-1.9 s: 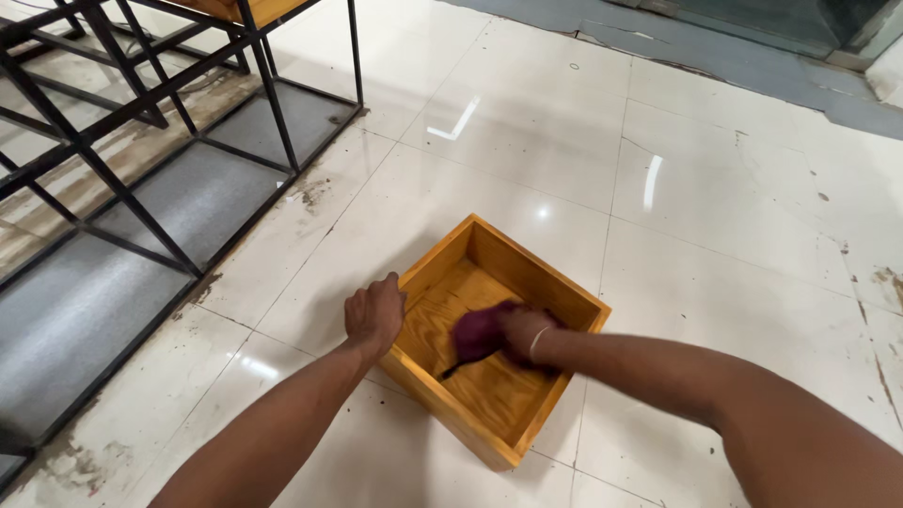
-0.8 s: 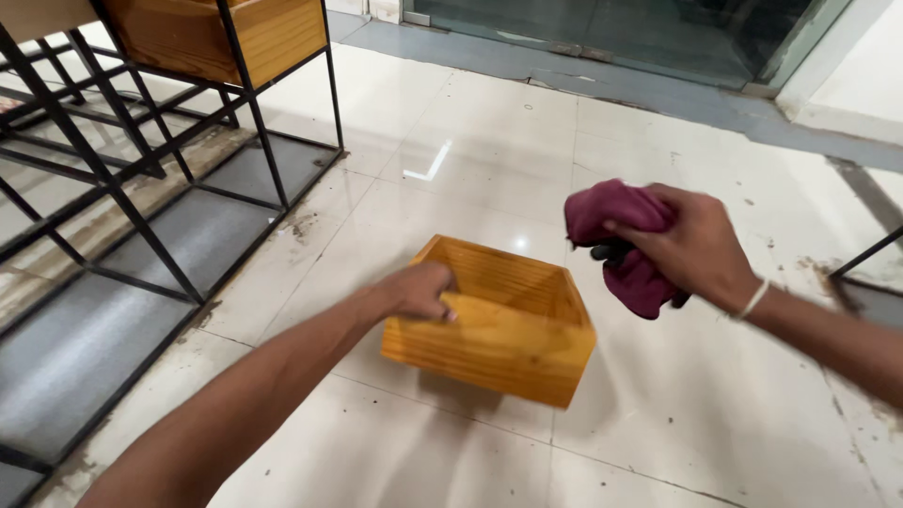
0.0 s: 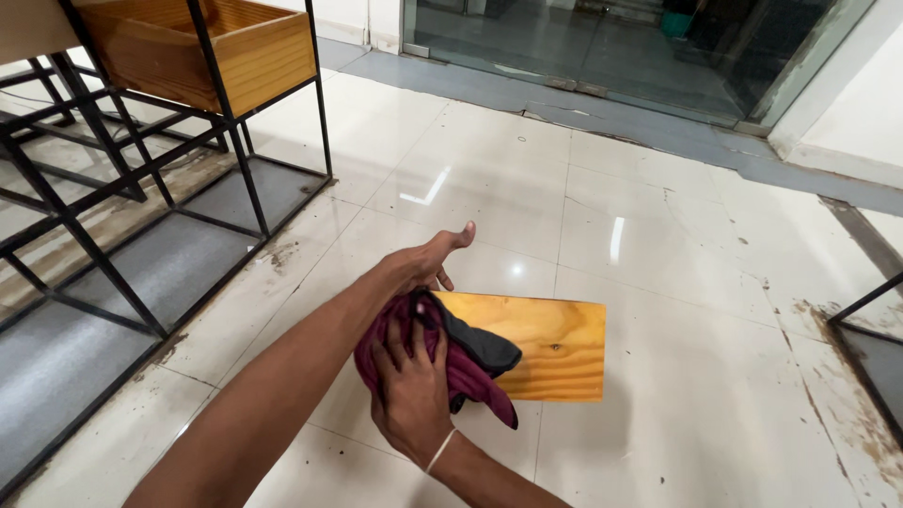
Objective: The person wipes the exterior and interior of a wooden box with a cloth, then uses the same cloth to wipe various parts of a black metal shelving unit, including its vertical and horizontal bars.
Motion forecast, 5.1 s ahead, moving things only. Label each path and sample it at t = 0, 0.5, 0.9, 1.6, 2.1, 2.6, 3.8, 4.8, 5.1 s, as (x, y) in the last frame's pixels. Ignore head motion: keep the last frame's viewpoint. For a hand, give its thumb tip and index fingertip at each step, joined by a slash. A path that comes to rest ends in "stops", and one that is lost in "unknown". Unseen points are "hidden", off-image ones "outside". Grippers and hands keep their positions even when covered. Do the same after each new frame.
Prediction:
open wooden box: (508, 347) (491, 333) (481, 305) (452, 309) (447, 299) (434, 317) (456, 304) (392, 398) (392, 398)
maroon and dark grey cloth: (437, 356) (438, 357) (584, 348) (493, 296) (557, 300) (483, 329) (499, 372) (377, 108) (345, 217)
left hand: (472, 229)/(451, 242) (490, 308)/(462, 303) (522, 276)/(513, 265) (370, 226)/(398, 225) (397, 245)/(372, 250) (434, 225)/(408, 243) (448, 236)/(426, 254) (212, 229)/(295, 249) (172, 214)/(235, 219)
right hand: (378, 389)/(376, 338) (452, 417)/(422, 406) (605, 311)/(583, 310) (489, 277)/(480, 244) (565, 262)/(562, 261) (465, 336)/(481, 316) (535, 266)/(526, 258) (316, 130)/(347, 144) (334, 186)/(344, 225)

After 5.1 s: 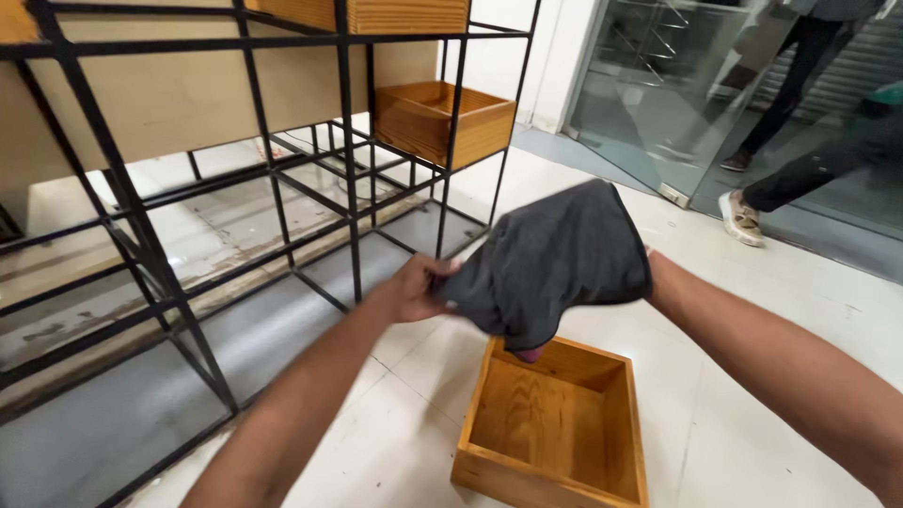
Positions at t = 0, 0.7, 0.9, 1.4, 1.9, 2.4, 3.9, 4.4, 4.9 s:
maroon and dark grey cloth: (550, 265) (507, 303) (474, 288) (467, 318) (477, 312) (482, 274) (489, 311) (473, 323) (453, 338)
left hand: (447, 239)/(473, 250) (476, 232)/(472, 239) (454, 219)/(463, 227) (432, 262)/(427, 254) (413, 321)/(429, 282) (414, 247)/(416, 250) (448, 290)/(452, 293) (421, 302)/(415, 288) (398, 320)/(399, 296)
right hand: (544, 240)/(540, 271) (564, 251)/(553, 282) (586, 236)/(535, 254) (519, 304)/(531, 313) (557, 267)/(544, 255) (586, 180)/(536, 210) (516, 276)/(515, 283) (503, 288)/(513, 291) (478, 334)/(479, 319)

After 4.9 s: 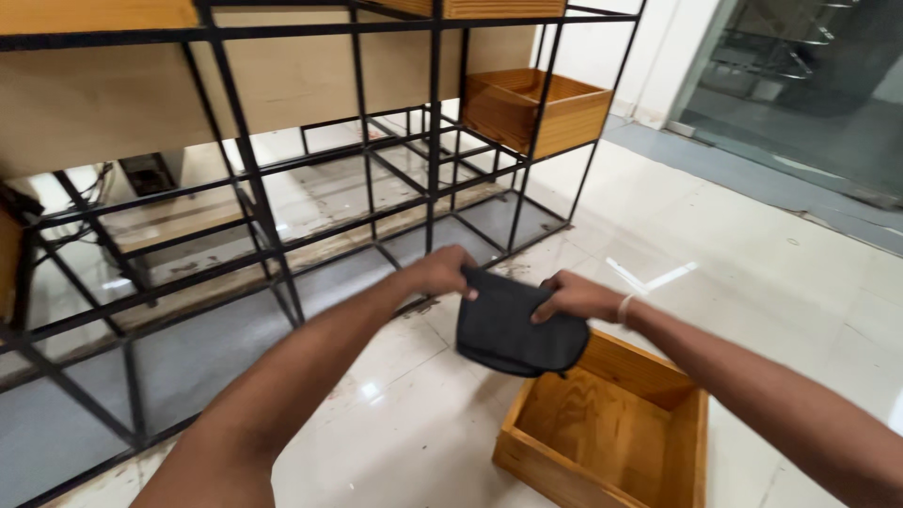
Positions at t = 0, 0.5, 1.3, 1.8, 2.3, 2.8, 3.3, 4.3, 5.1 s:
maroon and dark grey cloth: (519, 325) (379, 289) (320, 235) (370, 130) (385, 188) (340, 117) (290, 175) (287, 239) (215, 168)
left hand: (468, 299)/(472, 277) (219, 209)/(223, 219) (244, 249)/(233, 257) (265, 243)/(261, 262) (268, 240)/(273, 264) (267, 220)/(261, 254) (272, 212)/(261, 244) (202, 195)/(193, 208) (278, 235)/(265, 213)
right hand: (545, 324)/(549, 310) (386, 258)/(391, 257) (327, 206)/(328, 215) (366, 152)/(359, 137) (388, 199)/(395, 195) (359, 141)/(351, 128) (268, 163)/(275, 163) (265, 238)/(281, 237) (225, 183)/(220, 172)

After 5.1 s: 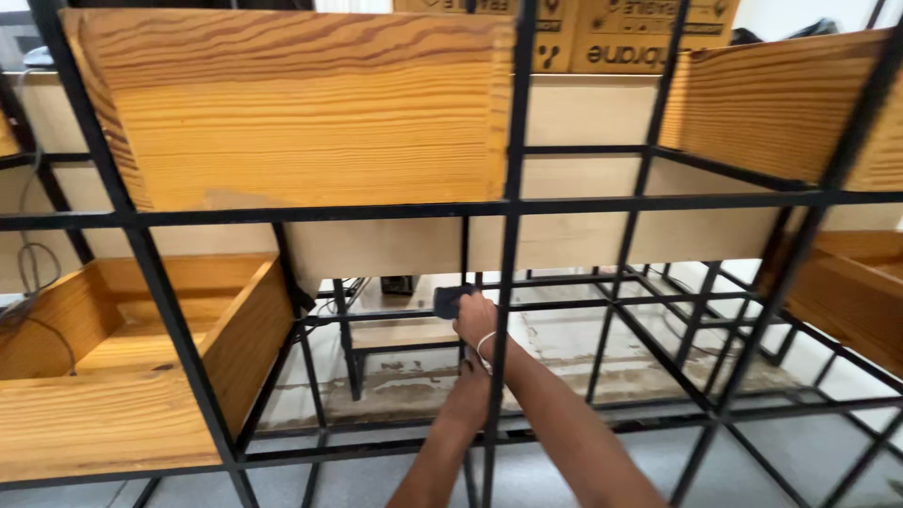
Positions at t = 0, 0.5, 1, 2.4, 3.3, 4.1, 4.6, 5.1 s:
maroon and dark grey cloth: (454, 301) (665, 174) (608, 286) (706, 387) (391, 486) outside stops
left hand: (494, 391)/(487, 360) (493, 389)/(466, 350) (486, 383)/(458, 344) (483, 378)/(467, 353) (422, 483)/(407, 426) (480, 494)/(431, 458) outside outside
right hand: (459, 318)/(457, 305) (642, 188)/(658, 171) (609, 295)/(615, 288) (713, 400)/(708, 372) outside unknown

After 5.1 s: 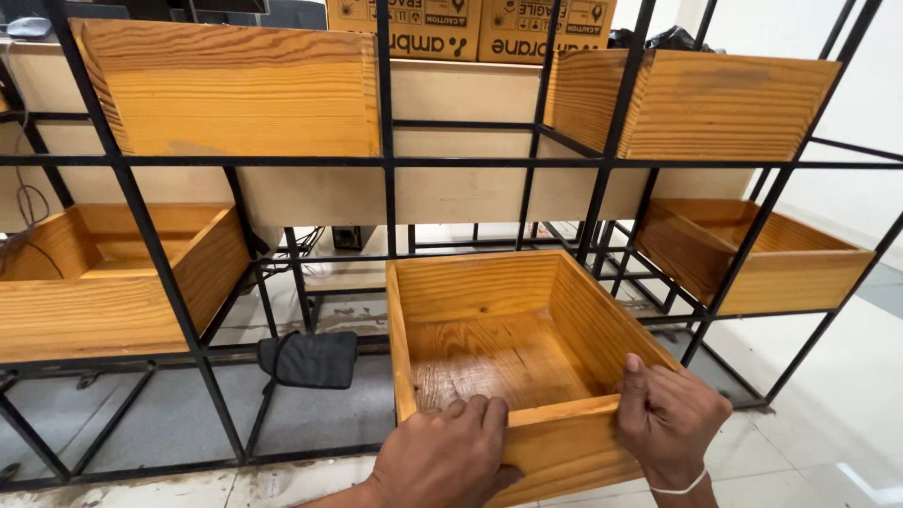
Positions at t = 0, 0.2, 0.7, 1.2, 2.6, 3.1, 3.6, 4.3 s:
open wooden box: (515, 370) (532, 364) (524, 356) (479, 264) (474, 270) stops
maroon and dark grey cloth: (310, 358) (310, 358) (310, 358) (310, 358) (357, 354) (348, 360) (520, 327) (694, 320)
left hand: (517, 486)/(483, 421) (523, 480)/(485, 415) (510, 459)/(475, 403) (464, 311)/(449, 278) (359, 330)/(314, 356) (348, 356)/(307, 364) (558, 350)/(548, 342) (672, 289)/(672, 280)
right hand: (637, 348)/(633, 400) (649, 354)/(639, 401) (624, 339)/(622, 385) (538, 243)/(537, 273) (506, 349)/(531, 346) (558, 366)/(582, 354) (598, 339)/(607, 342) (699, 315)/(698, 319)

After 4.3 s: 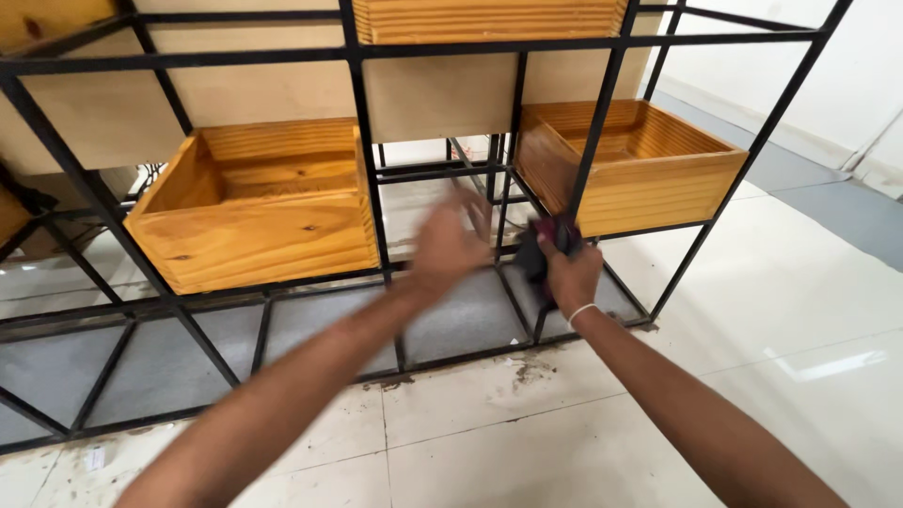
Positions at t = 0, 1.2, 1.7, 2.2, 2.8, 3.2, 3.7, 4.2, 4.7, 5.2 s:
maroon and dark grey cloth: (545, 248) (503, 145) (518, 193) (504, 214) (495, 164) (386, 190) (402, 218) (400, 245) (623, 312) outside
open wooden box: (628, 167) (628, 167) (628, 167) (628, 167) (628, 167) (628, 167) (628, 167) (628, 167) (637, 172) (667, 214)
left hand: (478, 218)/(481, 206) (422, 157)/(361, 135) (459, 248)/(443, 258) (453, 256)/(442, 265) (444, 258)/(434, 264) (460, 252)/(437, 258) (451, 252)/(440, 258) (463, 210)/(463, 199) (668, 222)/(645, 167) (732, 236)/(713, 233)
right hand: (544, 243)/(551, 247) (512, 162)/(514, 158) (498, 193)/(502, 178) (505, 208)/(513, 200) (479, 164)/(480, 164) (390, 182)/(391, 182) (389, 198)/(386, 202) (426, 232)/(417, 234) (548, 274)/(525, 270) outside

